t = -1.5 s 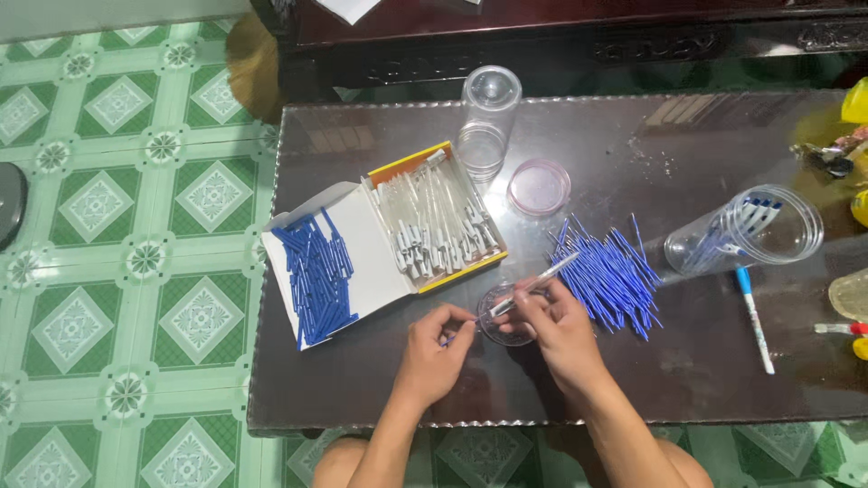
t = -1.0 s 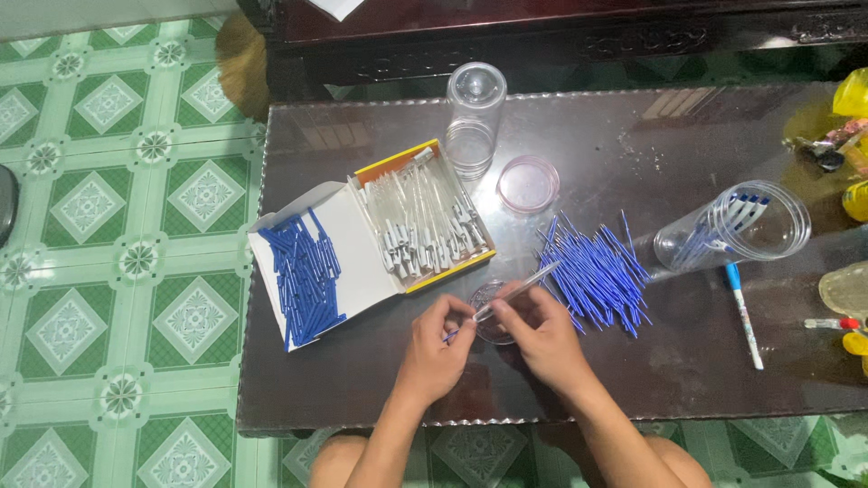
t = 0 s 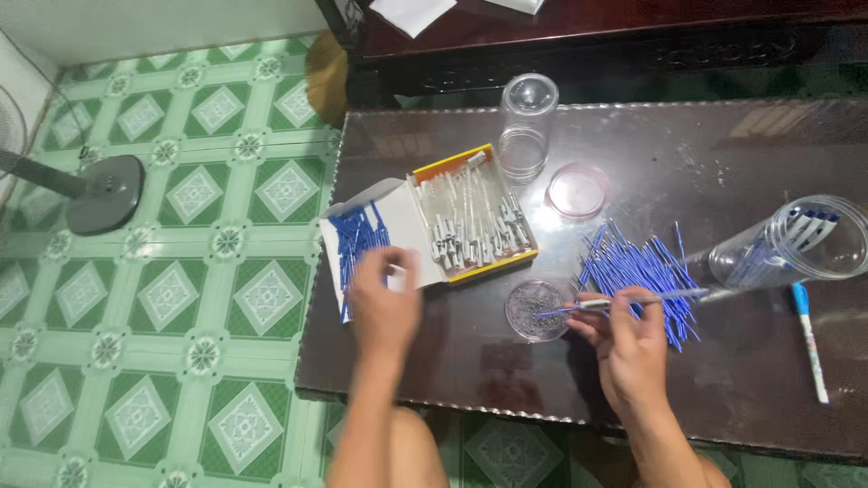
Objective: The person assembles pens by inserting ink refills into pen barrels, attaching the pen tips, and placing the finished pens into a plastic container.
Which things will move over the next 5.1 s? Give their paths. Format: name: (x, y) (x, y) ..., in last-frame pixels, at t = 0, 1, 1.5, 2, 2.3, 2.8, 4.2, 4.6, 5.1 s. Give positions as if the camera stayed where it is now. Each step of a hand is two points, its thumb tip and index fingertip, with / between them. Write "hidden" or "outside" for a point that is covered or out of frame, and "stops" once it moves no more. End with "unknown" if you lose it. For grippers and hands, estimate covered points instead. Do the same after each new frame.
dark blue pen plunger: hidden (254, 263) (274, 294) (418, 322) (523, 343) (528, 331) (533, 309) (536, 317) (536, 316)
left hand: (411, 259)/(409, 262) (269, 275)/(282, 274) (313, 289)/(305, 301) (441, 302)/(448, 292) (534, 338)/(536, 320) (532, 334)/(533, 333) (527, 315)/(540, 306) (533, 320)/(544, 311) (537, 319)/(546, 309)

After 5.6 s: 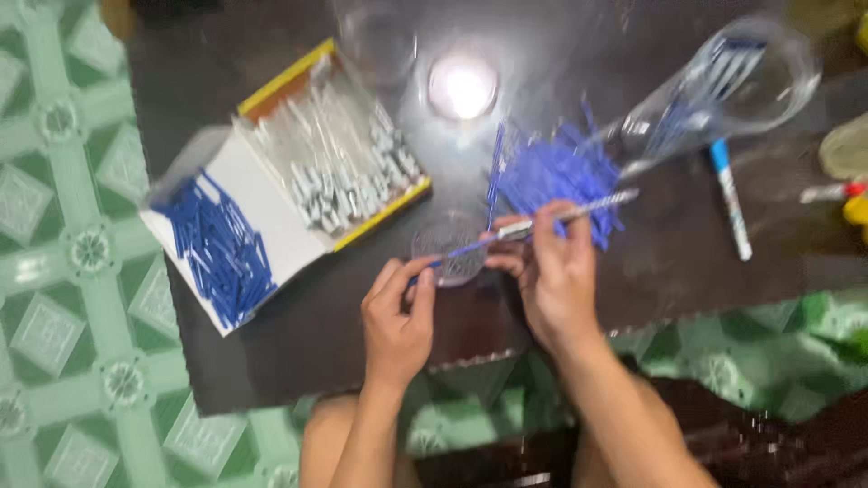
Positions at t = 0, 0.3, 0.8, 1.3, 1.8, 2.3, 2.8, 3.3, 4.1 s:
clear pen barrel with white clip: (567, 213) (563, 193) (575, 179) (540, 174) (510, 190) (478, 216) (596, 144) hidden hidden
thin blue ink refill: (484, 243) (491, 225) (494, 214) (469, 214) hidden hidden hidden hidden hidden
dark blue pen plunger: (425, 270) (409, 287) (415, 243) (405, 246) (421, 244) hidden hidden hidden hidden
left hand: (427, 270)/(441, 259) (405, 283)/(421, 276) (425, 248)/(429, 241) (413, 246)/(413, 243) (428, 241)/(432, 240) (446, 265)/(430, 238) (431, 271)/(389, 232) (298, 224)/(290, 220) (442, 248)/(442, 232)
right hand: (547, 212)/(546, 207) (545, 191)/(546, 186) (555, 189)/(556, 183) (522, 182)/(520, 179) (487, 205)/(486, 199) (463, 223)/(463, 227) (598, 139)/(570, 149) (490, 202)/(484, 201) (462, 252)/(457, 249)

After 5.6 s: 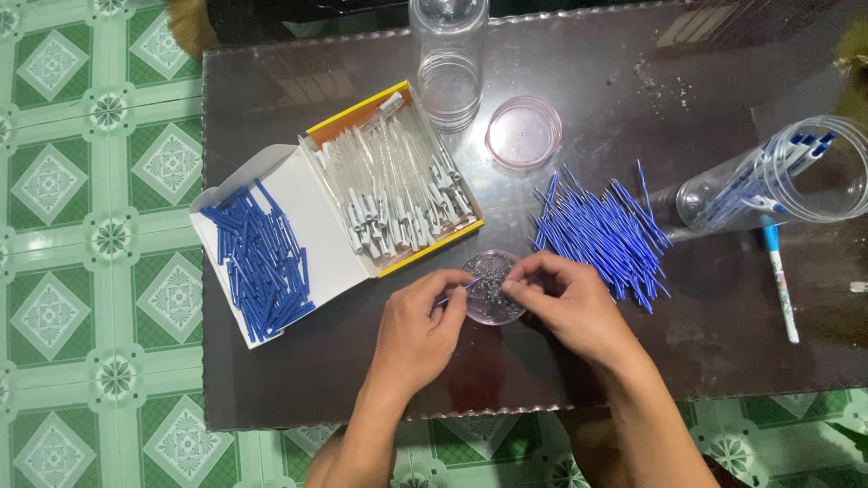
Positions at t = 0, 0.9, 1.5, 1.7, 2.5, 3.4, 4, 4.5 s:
left hand: (460, 289)/(476, 281) (484, 294)/(485, 290) (480, 292)/(480, 282) (481, 288)/(485, 291) (483, 294)/(487, 286) stops
right hand: (512, 290)/(509, 280) (507, 294)/(503, 289) (508, 292)/(501, 286) (502, 299)/(494, 289) (497, 290)/(497, 299) (497, 292)/(493, 284) (500, 283)/(489, 275) (509, 273)/(504, 262)

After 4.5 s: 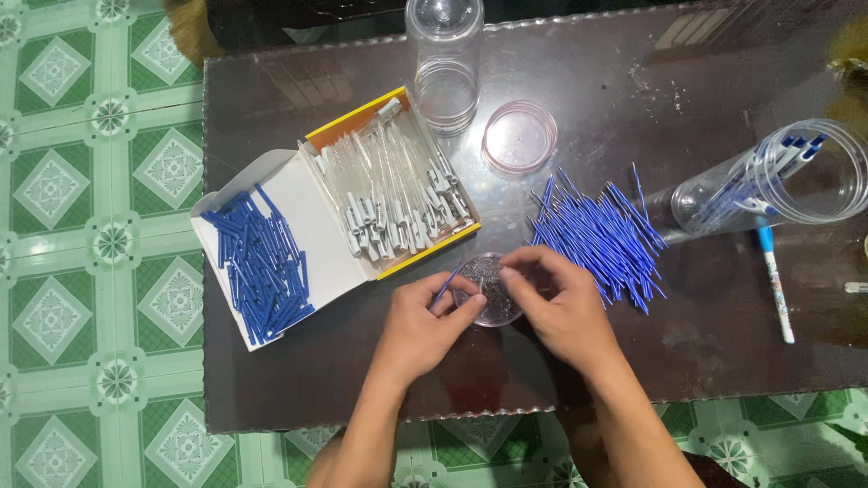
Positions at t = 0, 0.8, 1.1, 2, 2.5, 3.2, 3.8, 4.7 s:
thin blue ink refill: (446, 285) (451, 295) (451, 303) (375, 283) (459, 303) (461, 304) (458, 301) (489, 281)
clear pen barrel with white clip: hidden hidden hidden (426, 209) (554, 246) (525, 267) (529, 275) (556, 254)
left hand: (478, 303)/(475, 295) (464, 282)/(474, 289) (458, 295)/(467, 295) (386, 285)/(403, 282) (467, 302)/(474, 300) (467, 301)/(461, 285) (452, 306)/(445, 279) (418, 284)/(413, 270)
right hand: (505, 275)/(500, 264) (509, 277)/(501, 267) (475, 295)/(467, 281) (463, 237)/(467, 228) (532, 266)/(525, 248) (494, 291)/(496, 274) (494, 294)/(498, 281) (529, 269)/(532, 254)

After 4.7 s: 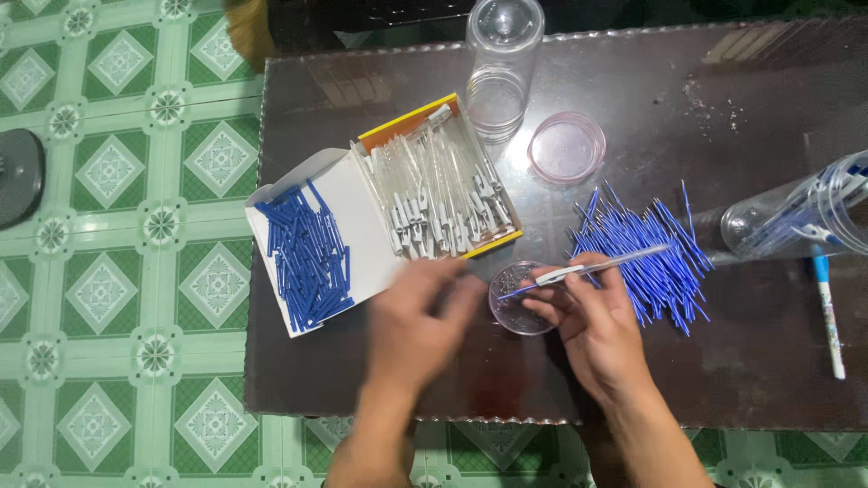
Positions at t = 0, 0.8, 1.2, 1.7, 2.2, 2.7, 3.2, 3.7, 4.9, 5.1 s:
thin blue ink refill: (530, 286) (556, 278) (559, 280) (550, 284) (544, 284) hidden hidden hidden hidden hidden
clear pen barrel with white clip: (602, 264) (635, 258) (641, 258) (627, 261) (624, 265) (612, 268) (582, 279) (603, 268) hidden hidden
dark blue pen plunger: hidden (471, 280) (497, 299) (487, 290) (506, 292) (539, 285) (514, 297) (528, 286) hidden hidden
left hand: (464, 283)/(461, 269) (458, 294)/(467, 291) (493, 300)/(500, 291) (493, 299)/(485, 287) (515, 298)/(506, 288) (526, 296)/(531, 291) (536, 315)/(529, 253) (523, 293)/(523, 293) (447, 267)/(446, 260) (423, 258)/(421, 256)
right hand: (573, 277)/(576, 263) (601, 270)/(603, 260) (604, 271)/(607, 261) (598, 274)/(599, 260) (590, 278)/(594, 263) (577, 280)/(582, 266) (546, 295)/(547, 277) (566, 285)/(568, 270) (580, 253)/(571, 241) (490, 244)/(493, 228)

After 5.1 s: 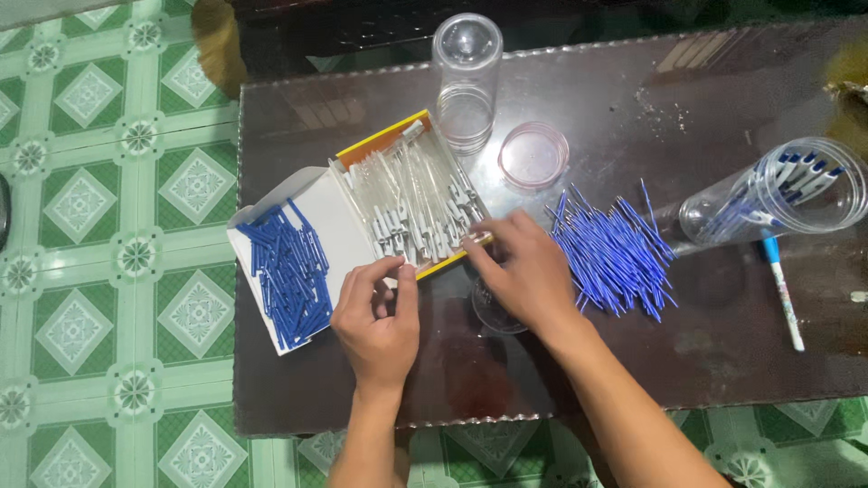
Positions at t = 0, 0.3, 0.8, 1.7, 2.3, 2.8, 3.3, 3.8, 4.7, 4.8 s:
clear pen barrel with white clip: hidden (466, 207) (629, 265) (561, 300) (507, 307) (541, 300) (576, 300) (569, 303) (570, 253) (568, 253)
thin blue ink refill: hidden hidden hidden (512, 316) (445, 283) (458, 295) (505, 302) (502, 303) (477, 307) (478, 310)
left hand: (405, 265)/(404, 263) (411, 266)/(411, 266) (466, 283)/(467, 282) (514, 319)/(516, 305) (442, 288)/(450, 280) (485, 304)/(481, 299) (502, 303)/(519, 306) (501, 302)/(516, 305) (488, 300)/(491, 301) (492, 303)/(496, 303)
right hand: (469, 249)/(472, 233) (454, 216)/(473, 216) (608, 269)/(615, 255) (527, 308)/(532, 300) (502, 322)/(501, 309) (516, 318)/(508, 303) (539, 285)/(534, 275) (525, 295)/(522, 285) (561, 274)/(569, 242) (560, 272)/(561, 246)

